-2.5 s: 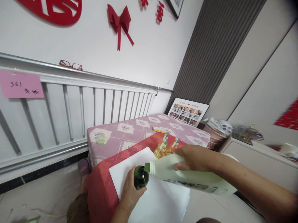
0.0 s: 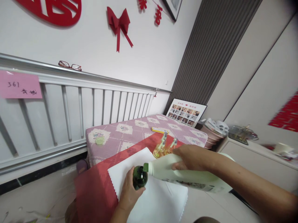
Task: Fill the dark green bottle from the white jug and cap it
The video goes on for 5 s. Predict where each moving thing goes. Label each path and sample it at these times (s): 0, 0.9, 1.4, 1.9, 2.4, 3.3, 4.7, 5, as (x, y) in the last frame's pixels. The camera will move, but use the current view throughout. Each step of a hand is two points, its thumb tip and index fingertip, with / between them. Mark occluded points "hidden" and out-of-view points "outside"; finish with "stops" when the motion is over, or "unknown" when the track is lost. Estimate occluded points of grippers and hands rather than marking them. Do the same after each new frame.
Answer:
white detergent jug: (189, 172) (189, 172) (189, 173) (189, 172) (189, 173) (173, 165) (145, 153) (145, 153)
black pump cap with tube: hidden hidden hidden hidden hidden hidden (173, 170) (180, 184)
right hand: (175, 167)/(177, 163) (176, 167)/(177, 163) (175, 167)/(177, 163) (175, 167)/(176, 163) (176, 168)/(177, 164) (176, 150)/(174, 152) (170, 169)/(171, 174) (181, 181)/(175, 184)

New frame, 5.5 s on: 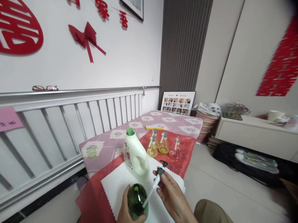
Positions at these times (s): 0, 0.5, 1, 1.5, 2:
dark green bottle: (138, 201) (139, 205) (140, 210) stops
black pump cap with tube: (160, 172) (148, 175) (139, 192) (136, 194) (139, 195)
right hand: (160, 173)/(158, 170) (146, 180)/(146, 171) (139, 200)/(135, 189) (138, 201)/(131, 191) (137, 201)/(136, 192)

